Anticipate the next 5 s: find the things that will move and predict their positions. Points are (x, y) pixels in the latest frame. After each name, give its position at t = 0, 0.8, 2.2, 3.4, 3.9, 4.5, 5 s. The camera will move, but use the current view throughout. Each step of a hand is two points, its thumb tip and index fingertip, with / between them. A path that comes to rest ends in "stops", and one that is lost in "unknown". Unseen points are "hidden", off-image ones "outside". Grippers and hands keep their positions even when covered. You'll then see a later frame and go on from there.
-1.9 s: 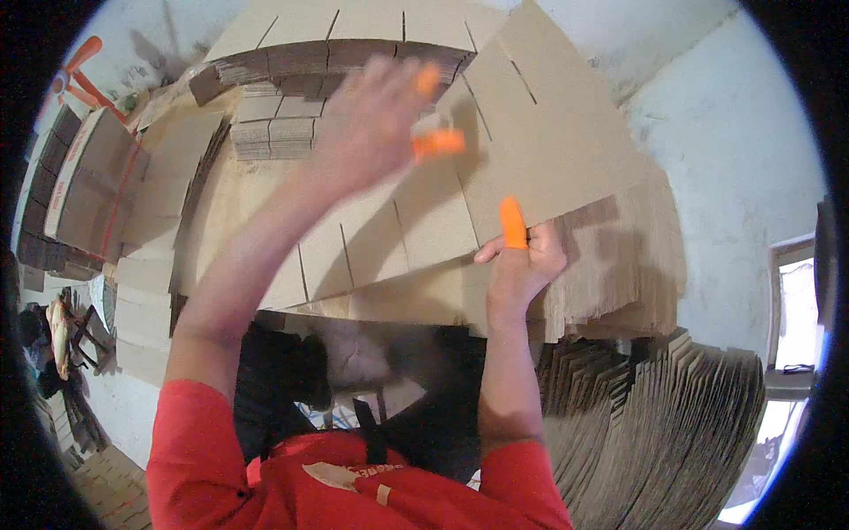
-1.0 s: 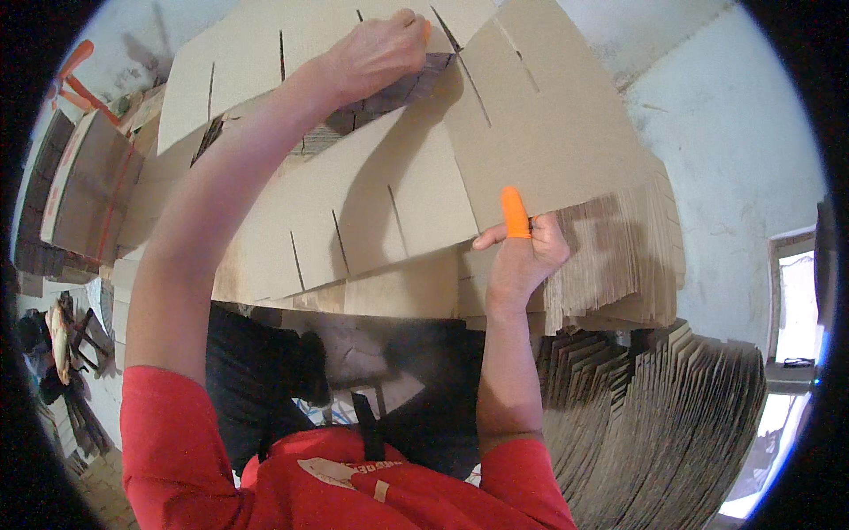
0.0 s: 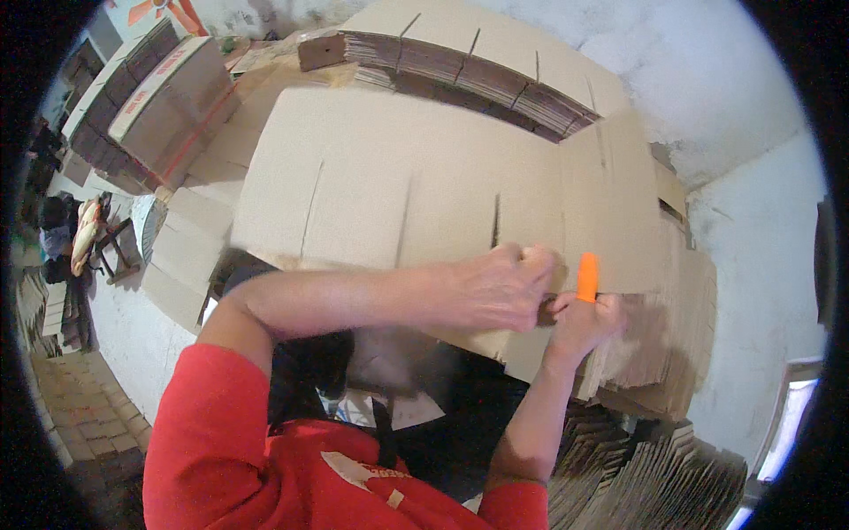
cardboard divider grid: (597, 212) (517, 220) (437, 254) (393, 226) (410, 216) (412, 220) (413, 229)
left hand: (505, 306)/(508, 286) (544, 84)/(552, 76) (327, 237)/(342, 199) (219, 208)/(211, 187) (306, 157)/(303, 124) (336, 135)/(341, 131) (477, 218)/(503, 170)
right hand: (577, 273)/(574, 272) (568, 270)/(566, 294) (549, 173)/(556, 164) (501, 326)/(504, 300) (474, 328)/(497, 316) (511, 333)/(518, 330) (593, 332)/(619, 322)

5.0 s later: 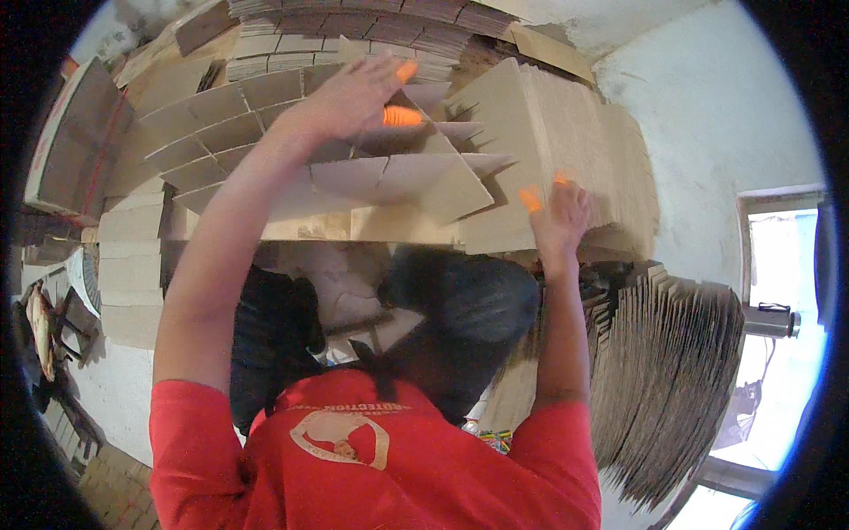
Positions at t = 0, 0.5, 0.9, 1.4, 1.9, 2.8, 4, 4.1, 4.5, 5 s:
cardboard divider grid: (338, 146) (335, 149) (286, 144) (265, 147) (263, 147) (253, 150) (323, 145) (322, 146) (321, 146) (299, 147)
short slotted cardboard sheet: (501, 146) (532, 126) (524, 80) (422, 97) (410, 94) (361, 115) (367, 147) stops
short slotted cardboard sheet: hidden hidden hidden hidden hidden hidden (505, 146) (512, 143) (547, 120) (527, 63)
left hand: (396, 115)/(409, 67) (299, 116)/(295, 85) (317, 185)/(312, 153) (329, 186)/(326, 176) (331, 184)/(330, 172) (322, 182)/(326, 179) (314, 189)/(316, 163) (307, 187)/(307, 163) (287, 187)/(285, 163) (282, 193)/(279, 177)
right hand: (539, 190)/(560, 174) (560, 178)/(572, 172) (618, 163)/(654, 129) (522, 123)/(543, 71) (506, 113)/(521, 63) (447, 137)/(439, 78) (546, 181)/(553, 172) (560, 176)/(565, 170) (582, 183)/(588, 179) (606, 142)/(644, 104)

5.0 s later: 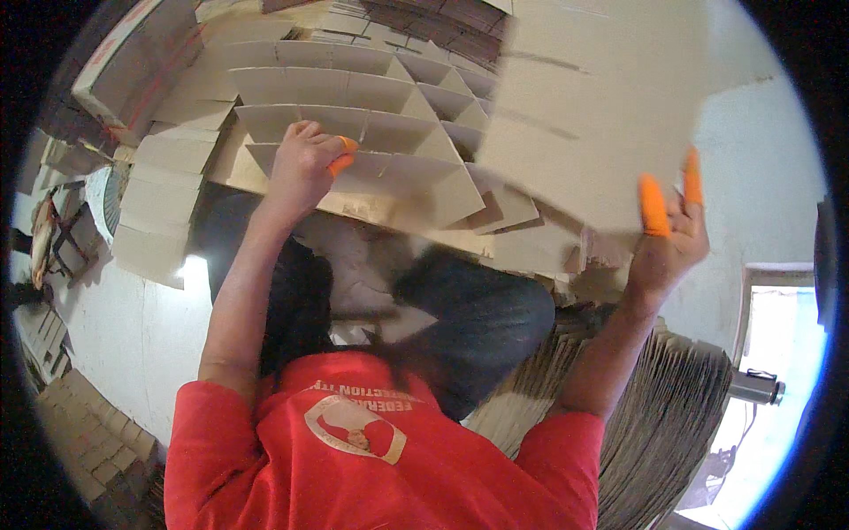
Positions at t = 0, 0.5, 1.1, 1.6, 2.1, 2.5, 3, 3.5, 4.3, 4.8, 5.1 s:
cardboard divider grid: (371, 126) (324, 107) (326, 104) (383, 112) (370, 122) stops
short slotted cardboard sheet: (597, 106) (449, 88) (391, 95) (389, 112) hidden hidden hidden hidden hidden hidden hidden
short slotted cardboard sheet: hidden hidden hidden hidden (570, 156) (573, 163) (657, 149) (587, 94) (474, 61) (458, 53) (477, 56)
left hand: (348, 162)/(350, 146) (346, 158)/(352, 152) (351, 162)/(363, 153) (371, 156)/(376, 141) (263, 249)/(224, 204) (265, 242)/(224, 209) (263, 246)/(223, 212) (265, 249)/(223, 217) stops
right hand: (645, 184)/(680, 159) (516, 125)/(539, 69) (428, 126)/(430, 80) (416, 149)/(412, 128) (548, 205)/(591, 179) (561, 200)/(596, 186) (644, 194)/(697, 213) (618, 166)/(679, 155) (524, 133)/(595, 94) (516, 127)/(596, 83) (551, 134)/(616, 99)

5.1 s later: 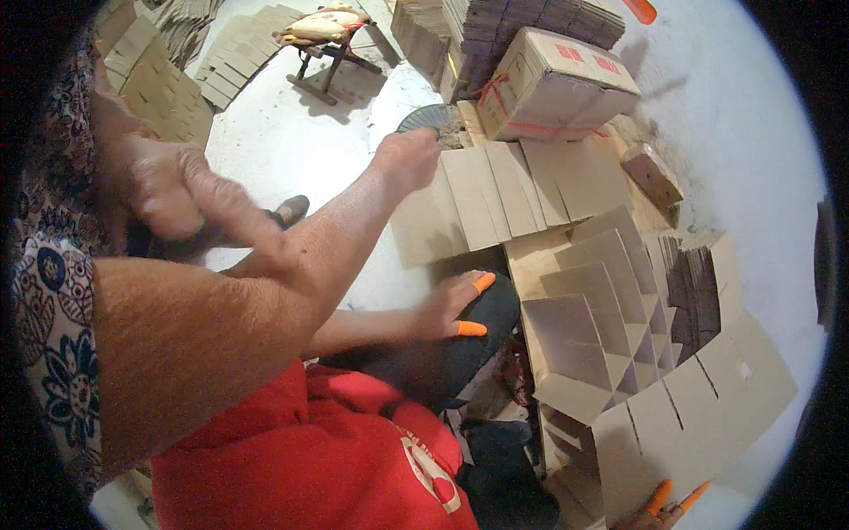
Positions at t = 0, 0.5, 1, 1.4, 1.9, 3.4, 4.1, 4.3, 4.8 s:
cardboard divider grid: (593, 325) (593, 325) (593, 325) (593, 325) (584, 288) (582, 300) (581, 312) (581, 312) (586, 307)
short slotted cardboard sheet: (692, 411) (698, 413) (693, 366) (693, 365) (668, 350) (663, 343) (630, 318) (631, 319) (628, 309)
left hand: (481, 332)/(488, 278) (481, 342)/(501, 305) (526, 322)/(539, 280) (541, 314)/(555, 263) (561, 310)/(569, 298) stops
right hand: (671, 477)/(701, 484) (682, 495)/(710, 492) (687, 452)/(726, 437) (699, 434)/(739, 414) (691, 389)/(727, 369) (685, 377)/(722, 355) (645, 336)/(674, 307) (643, 328)/(664, 315) (641, 321)/(665, 301)

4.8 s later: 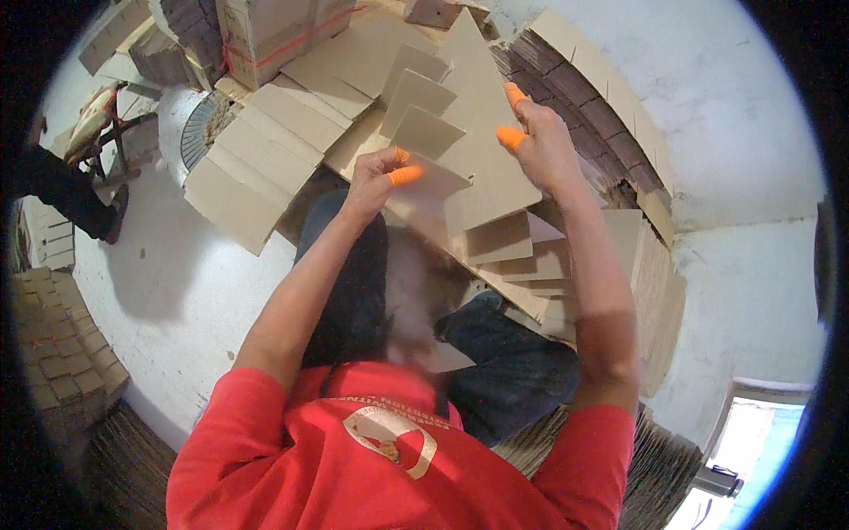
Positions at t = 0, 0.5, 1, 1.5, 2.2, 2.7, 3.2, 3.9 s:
cardboard divider grid: (444, 159) (448, 169) (499, 182) (541, 182) (612, 233) (372, 5) (360, 93) (631, 159)
short slotted cardboard sheet: (480, 132) (483, 139) (466, 150) hidden hidden hidden hidden hidden
short slotted cardboard sheet: hidden hidden (607, 278) (607, 278) (607, 278) (635, 274) (704, 268) (683, 249)
left hand: (419, 173)/(420, 166) (428, 178)/(426, 176) (425, 183)/(424, 152) (465, 166)/(534, 143) (516, 133)/(523, 123) (391, 0)/outside (393, 105)/(386, 83) (631, 134)/(637, 126)
right hand: (501, 134)/(514, 100) (513, 173)/(512, 138) (476, 229)/(486, 182) (549, 211)/(555, 222) (610, 287)/(630, 272) (654, 305)/(662, 306) (675, 321)/(671, 311) (635, 267)/(650, 267)

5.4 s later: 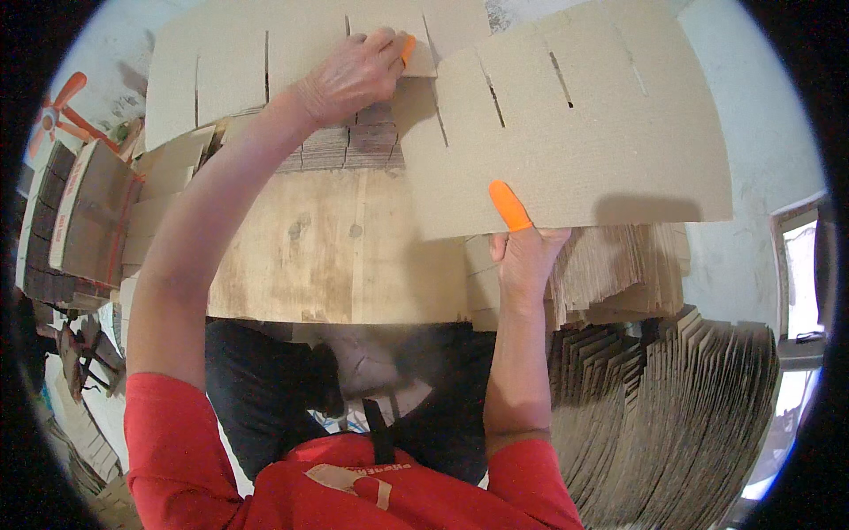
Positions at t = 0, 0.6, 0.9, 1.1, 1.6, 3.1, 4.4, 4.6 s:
short slotted cardboard sheet: (564, 126) (574, 122) (556, 111) (548, 109) (562, 113) (501, 129) (508, 140) (527, 132)
long slotted cardboard strip: (292, 60) (306, 185) (347, 216) (345, 213) (352, 235) (347, 233) (357, 262) (356, 255)
long slotted cardboard strip: hidden (321, 35) (321, 35) (317, 34) (317, 103) hidden hidden hidden
long slotted cardboard strip: hidden hidden hidden hidden (342, 23) (322, 32) (303, 125) (301, 123)
left hand: (373, 79)/(388, 58) (401, 259)/(416, 230) (412, 115)/(407, 46) (382, 63)/(396, 31) (396, 139)/(401, 123) (392, 55)/(388, 27) (378, 149)/(378, 144) (380, 147)/(380, 139)
right hand: (501, 194)/(524, 182) (476, 194)/(496, 180) (463, 197)/(479, 182) (469, 200)/(485, 182) (463, 196)/(476, 183) (501, 211)/(490, 217) (499, 197)/(500, 208) (515, 202)/(516, 226)

